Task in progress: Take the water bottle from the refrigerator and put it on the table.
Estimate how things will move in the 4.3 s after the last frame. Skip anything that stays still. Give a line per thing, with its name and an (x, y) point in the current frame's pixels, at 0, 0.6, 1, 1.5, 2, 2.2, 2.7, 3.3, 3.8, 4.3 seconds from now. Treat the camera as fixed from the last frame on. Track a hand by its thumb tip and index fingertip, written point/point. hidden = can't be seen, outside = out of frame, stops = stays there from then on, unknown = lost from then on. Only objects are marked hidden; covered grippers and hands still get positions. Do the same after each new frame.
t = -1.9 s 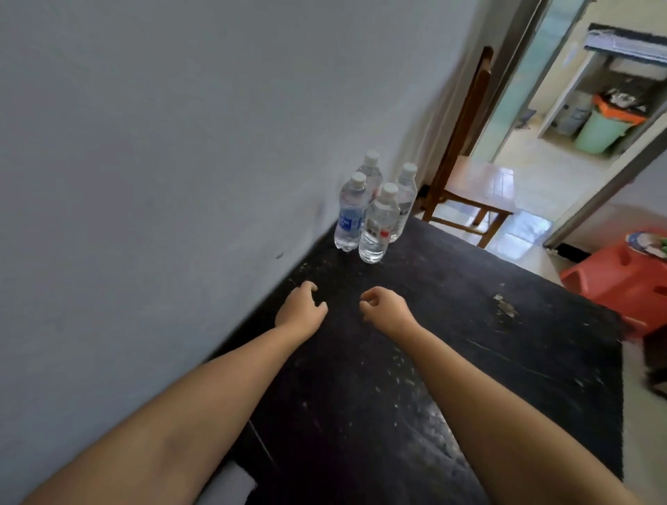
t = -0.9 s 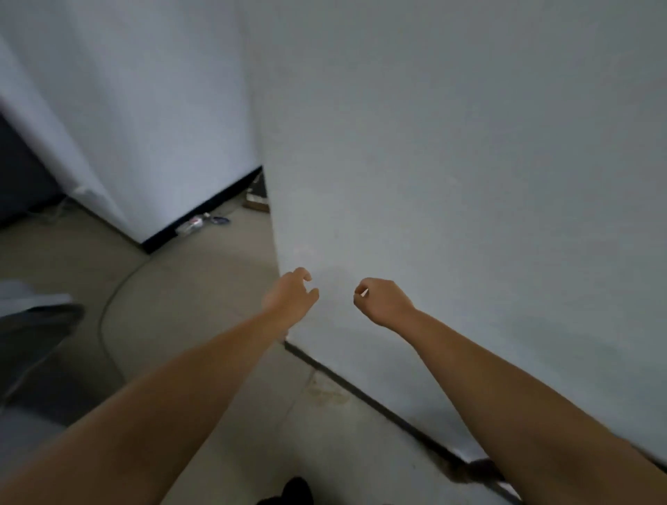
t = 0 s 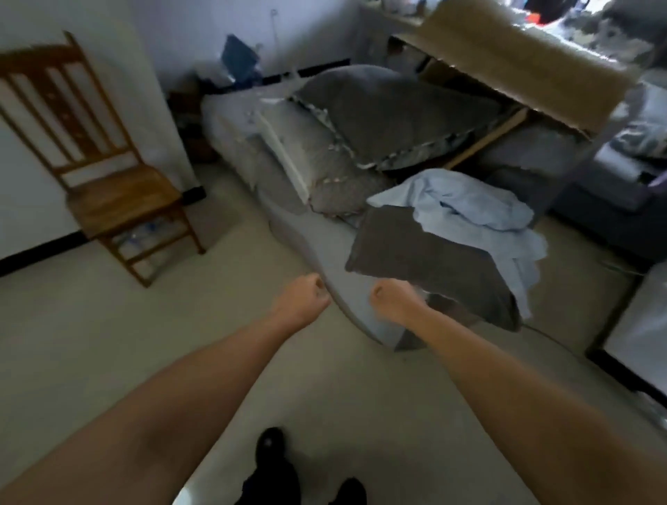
left hand: (325, 296)/(319, 290) (102, 267)/(98, 265) outside outside outside outside outside outside unknown
right hand: (378, 294)/(379, 307) (150, 246)/(160, 254) outside outside outside outside outside outside outside outside

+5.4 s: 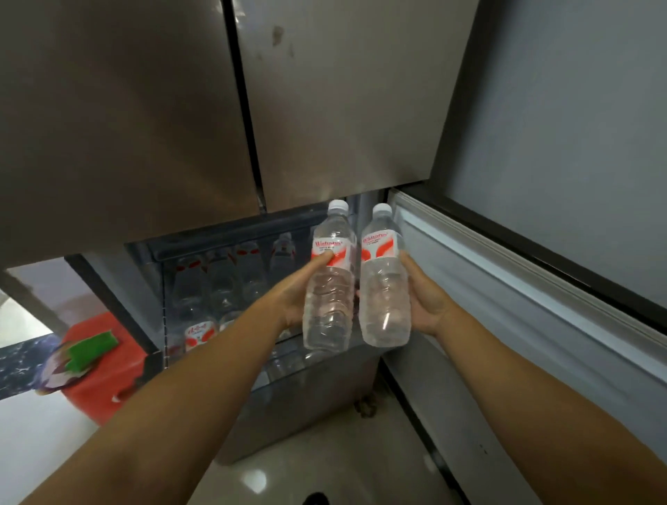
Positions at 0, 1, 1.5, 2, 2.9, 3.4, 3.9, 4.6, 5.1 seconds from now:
clear water bottle with red and white label: (330, 279) outside outside hidden hidden hidden hidden hidden hidden
clear water bottle with red and white label: (384, 279) outside hidden hidden hidden hidden hidden hidden hidden
left hand: (342, 256)/(355, 272) outside unknown
right hand: (387, 254)/(359, 264) outside unknown

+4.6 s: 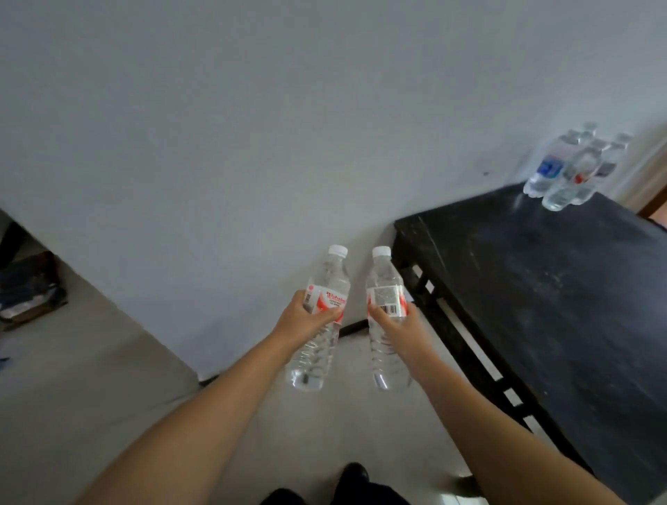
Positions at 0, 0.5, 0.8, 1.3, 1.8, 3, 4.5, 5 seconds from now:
clear water bottle with red and white label: (321, 319) (380, 196) (431, 161) (518, 139) (547, 131) (519, 128) hidden hidden
clear water bottle with red and white label: (387, 319) (425, 214) (462, 180) (549, 154) (565, 142) (537, 143) hidden hidden
left hand: (343, 308)/(324, 296) (398, 216)/(387, 210) (447, 190)/(437, 186) (522, 174)/(509, 170) (548, 168)/(544, 164) (437, 188)/(439, 190) outside unknown
right hand: (365, 303)/(381, 304) (421, 220)/(434, 232) (456, 196)/(477, 210) (527, 185)/(552, 188) (542, 169)/(567, 176) (448, 197)/(445, 199) outside outside

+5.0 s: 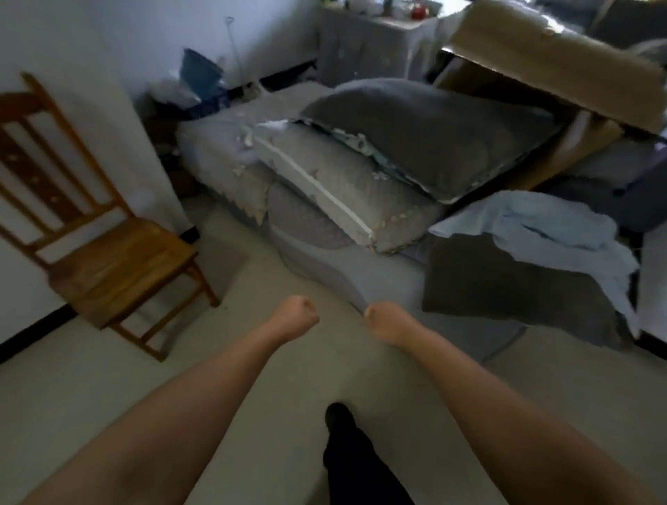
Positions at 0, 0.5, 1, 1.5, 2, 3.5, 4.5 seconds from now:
left hand: (312, 316)/(314, 319) (154, 297)/(158, 299) outside outside outside unknown
right hand: (371, 321)/(370, 328) (196, 266)/(204, 274) outside outside outside unknown

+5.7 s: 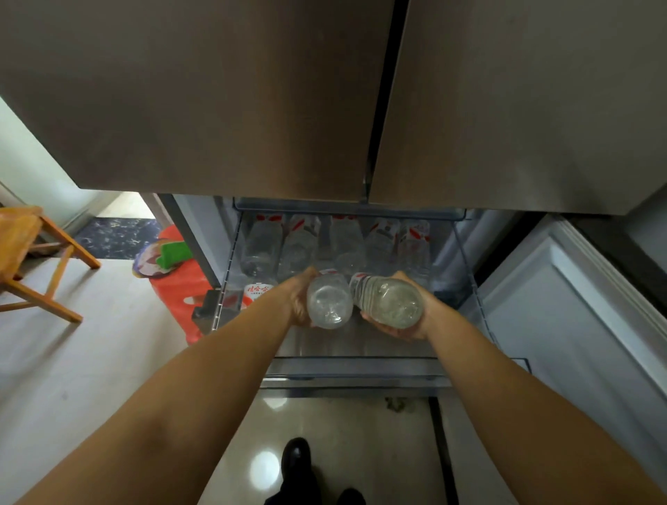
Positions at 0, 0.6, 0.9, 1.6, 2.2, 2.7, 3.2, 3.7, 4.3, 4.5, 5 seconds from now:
clear water bottle with red and white label: (329, 297) (353, 310) (386, 313) outside hidden hidden hidden hidden hidden hidden hidden
clear water bottle with red and white label: (386, 299) (421, 307) (452, 322) outside hidden hidden hidden hidden hidden hidden hidden
left hand: (327, 274)/(336, 291) (362, 283)/(376, 306) (415, 287)/(416, 300) outside unknown
right hand: (374, 285)/(366, 297) (424, 275)/(391, 287) (453, 283)/(422, 295) outside unknown

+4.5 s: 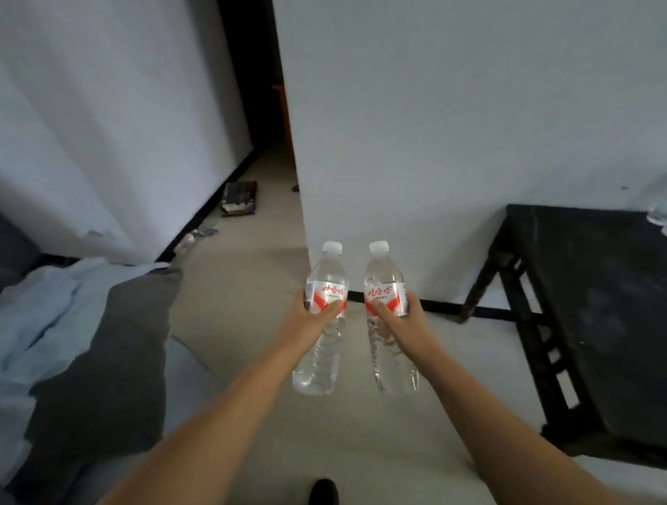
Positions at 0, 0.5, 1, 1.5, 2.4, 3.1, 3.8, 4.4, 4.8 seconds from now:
clear water bottle with red and white label: (323, 319) (413, 255) (509, 212) (583, 219) (651, 206) (655, 210) (655, 210) hidden hidden
clear water bottle with red and white label: (389, 318) (467, 261) (569, 224) (629, 229) outside outside outside hidden hidden
left hand: (344, 301)/(327, 292) (438, 231)/(424, 225) (543, 183)/(529, 178) (612, 196)/(603, 191) outside (637, 195)/(635, 194) (472, 189)/(473, 193) (299, 201)/(303, 201) (197, 266)/(200, 270)
right hand: (371, 301)/(386, 294) (455, 235)/(469, 237) (570, 191)/(586, 199) (621, 199)/(642, 212) (662, 192)/outside (652, 205)/(658, 210) (507, 197)/(506, 201) (326, 192)/(327, 195) (217, 242)/(222, 248)

